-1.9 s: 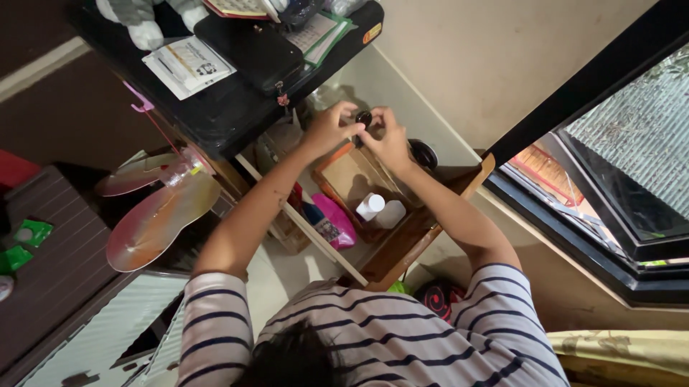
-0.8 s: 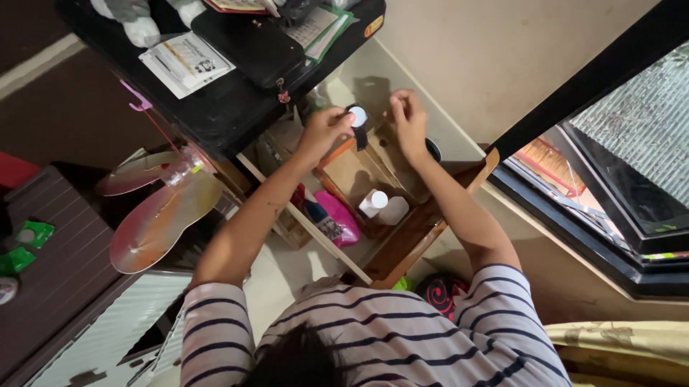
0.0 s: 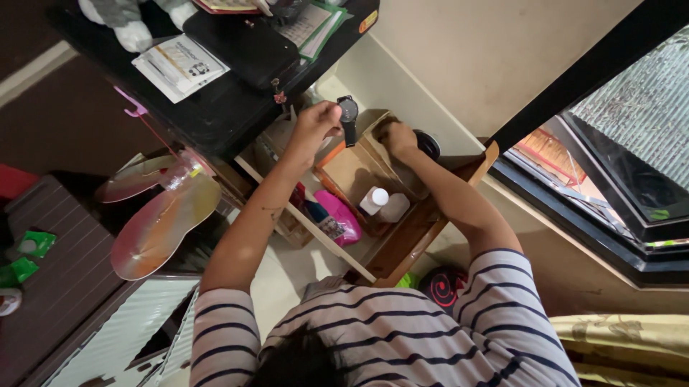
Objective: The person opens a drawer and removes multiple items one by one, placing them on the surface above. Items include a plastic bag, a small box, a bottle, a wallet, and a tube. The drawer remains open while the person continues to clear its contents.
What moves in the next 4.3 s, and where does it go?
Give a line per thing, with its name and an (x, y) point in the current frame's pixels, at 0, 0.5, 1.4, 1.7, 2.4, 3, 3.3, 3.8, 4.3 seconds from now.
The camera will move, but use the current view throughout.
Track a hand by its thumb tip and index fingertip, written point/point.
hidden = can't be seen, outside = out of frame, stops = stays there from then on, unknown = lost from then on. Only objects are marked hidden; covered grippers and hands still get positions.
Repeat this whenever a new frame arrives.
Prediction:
black wristwatch: (348, 112) (349, 114) (345, 110) (342, 105) (317, 87) (316, 84) (316, 84) (316, 80) (296, 54)
tiny dark trinket: hidden hidden hidden hidden (320, 26) (256, 22) (253, 17) stops
left hand: (338, 107)/(342, 111) (340, 106)/(343, 113) (338, 103)/(339, 113) (334, 99)/(336, 104) (305, 80)/(311, 91) (302, 77)/(309, 87) (302, 78)/(308, 88) (304, 77)/(309, 79) (324, 82)/(309, 67)
right hand: (381, 140)/(380, 135) (380, 144)/(388, 139) (384, 136)/(385, 135) (386, 125)/(387, 122) (327, 18)/(328, 23) (267, 29)/(266, 29) (268, 23)/(269, 24) (315, 89)/(315, 69) (294, 24)/(293, 18)

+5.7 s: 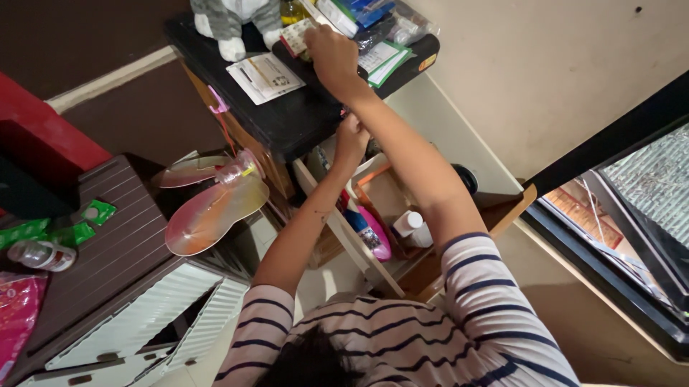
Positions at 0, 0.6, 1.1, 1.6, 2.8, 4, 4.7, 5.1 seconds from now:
round black compact with light rim: (465, 180) (465, 180) (465, 180) (463, 177) (318, 50) (310, 52) stops
left hand: (367, 124)/(368, 126) (377, 126)/(382, 121) (384, 129)/(388, 126) (380, 130)/(386, 127) (376, 134)/(381, 133) (379, 137)/(386, 134) (385, 142)/(389, 140) (386, 143)/(389, 141)
right hand: (316, 46)/(316, 46) (374, 79)/(373, 72) (454, 160)/(463, 159) (460, 182)/(468, 174) (330, 65)/(331, 49) (421, 114)/(419, 113) (422, 159)/(424, 147) (421, 157)/(425, 149)

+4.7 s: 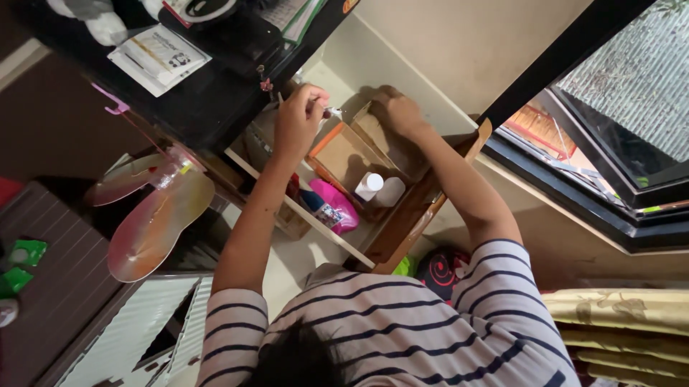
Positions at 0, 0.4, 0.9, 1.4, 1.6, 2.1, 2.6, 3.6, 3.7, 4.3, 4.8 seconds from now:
long brown cardboard box: (390, 140) (388, 144) (387, 134) (400, 114) (389, 112) (377, 122) (364, 138) (345, 142) (344, 140) (340, 135) (335, 133)
small blue marble: hidden hidden hidden (376, 154) (376, 154) hidden hidden (229, 100) (198, 94) (184, 102) (184, 99)
left hand: (323, 103)/(326, 99) (324, 104)/(327, 100) (319, 106)/(326, 104) (326, 105)/(331, 101) (343, 119)/(348, 115) (363, 168)/(376, 158) (363, 161)/(364, 169) (232, 102)/(227, 96) (202, 95)/(196, 88) (185, 99)/(183, 89) (187, 104)/(186, 94)
right hand: (372, 109)/(371, 95) (372, 106)/(374, 96) (394, 88)/(391, 86) (425, 49)/(420, 49) (439, 63)/(427, 60) (428, 65)/(420, 72) (409, 70)/(408, 73) stops

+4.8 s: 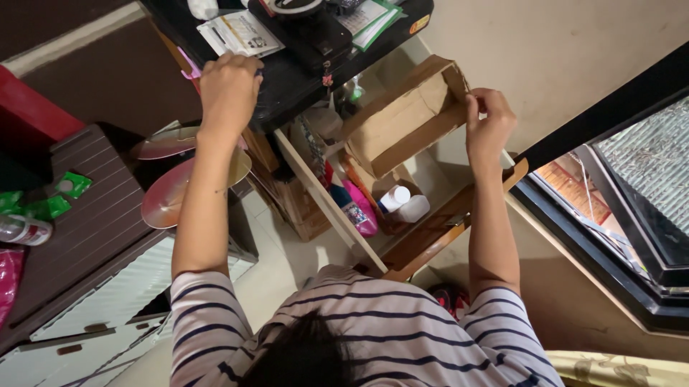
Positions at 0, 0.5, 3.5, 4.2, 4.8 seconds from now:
white bottle with blue label: (394, 199) (394, 199) (394, 199) (387, 204) (317, 75)
left hand: (259, 79)/(262, 70) (279, 77)/(270, 57) unknown
right hand: (472, 93)/(468, 96) (477, 93)/(474, 93) (410, 111)/(402, 109) (388, 209)/(394, 198) (335, 66)/(307, 39)

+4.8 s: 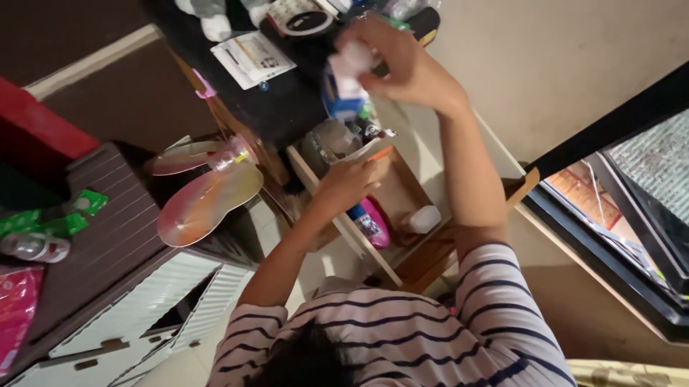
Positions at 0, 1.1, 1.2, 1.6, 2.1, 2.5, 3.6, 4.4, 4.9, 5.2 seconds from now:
white bottle with blue label: (347, 84) (272, 22) stops
translucent cotton swab container: (422, 220) (422, 220) (422, 220) (422, 220) (422, 220) (418, 219) (425, 163) (424, 159) stops
left hand: (376, 184)/(371, 171) (387, 178)/(389, 162) (389, 183)/(392, 165) (389, 188)/(386, 172) (388, 190)/(380, 174) (383, 192)/(381, 174) (420, 191)/(418, 140) (425, 180)/(419, 138) (420, 170)/(418, 140) (427, 170)/(424, 140)

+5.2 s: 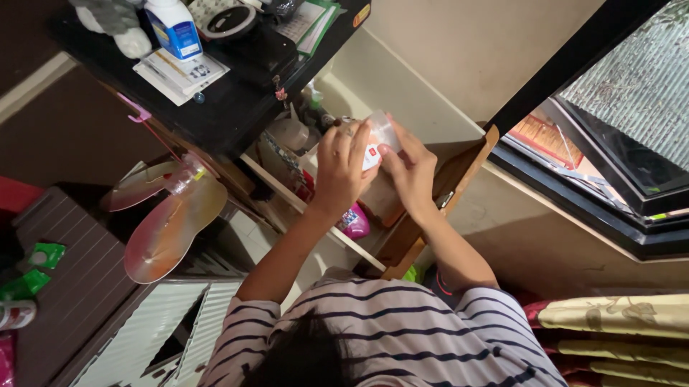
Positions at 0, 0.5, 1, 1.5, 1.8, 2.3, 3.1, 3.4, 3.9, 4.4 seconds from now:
translucent cotton swab container: (376, 141) (376, 137) (375, 145) (372, 163) (372, 159) (343, 148) (180, 98) (111, 41) (97, 29) (84, 42)
left hand: (378, 153)/(368, 124) (375, 163)/(369, 125) (377, 175)/(372, 128) (380, 190)/(368, 122) (375, 185)/(371, 121) (351, 163)/(332, 112) (215, 172)/(188, 144) (200, 188)/(181, 162) (203, 193)/(188, 171) (237, 178)/(230, 156)
right hand: (377, 146)/(386, 120) (386, 137)/(389, 114) (354, 182)/(388, 105) (353, 192)/(378, 144) (353, 188)/(382, 140) (342, 188)/(339, 143) (200, 92)/(184, 65) (138, 40)/(109, 10) (103, 31)/outside (178, 71)/(166, 46)

